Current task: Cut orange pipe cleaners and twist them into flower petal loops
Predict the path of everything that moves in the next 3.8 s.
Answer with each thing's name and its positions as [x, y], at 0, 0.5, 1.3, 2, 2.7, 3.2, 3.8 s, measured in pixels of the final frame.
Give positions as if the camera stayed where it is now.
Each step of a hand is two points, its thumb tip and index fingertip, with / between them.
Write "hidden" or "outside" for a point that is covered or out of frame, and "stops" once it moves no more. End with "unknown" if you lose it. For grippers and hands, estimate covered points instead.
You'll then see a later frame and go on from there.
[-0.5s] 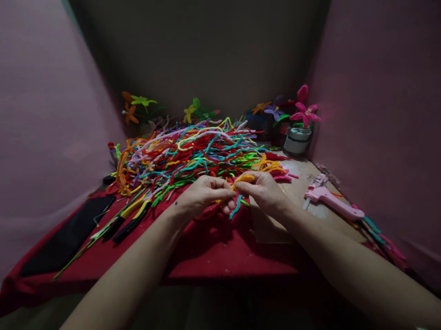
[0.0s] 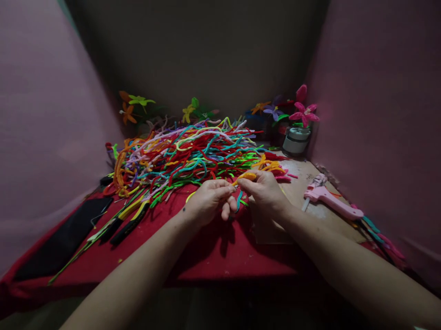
left hand: [237, 189]/[233, 197] [230, 185]/[226, 193] [237, 190]/[228, 200] [237, 187]/[237, 197] [238, 189]/[239, 195] [230, 176]/[228, 185] [233, 183]/[231, 185]
right hand: [240, 181]/[240, 186] [246, 174]/[252, 182] [239, 176]/[235, 183] [237, 177]/[236, 186] [242, 171]/[247, 179] [241, 171]/[247, 180] [229, 195]/[232, 199]

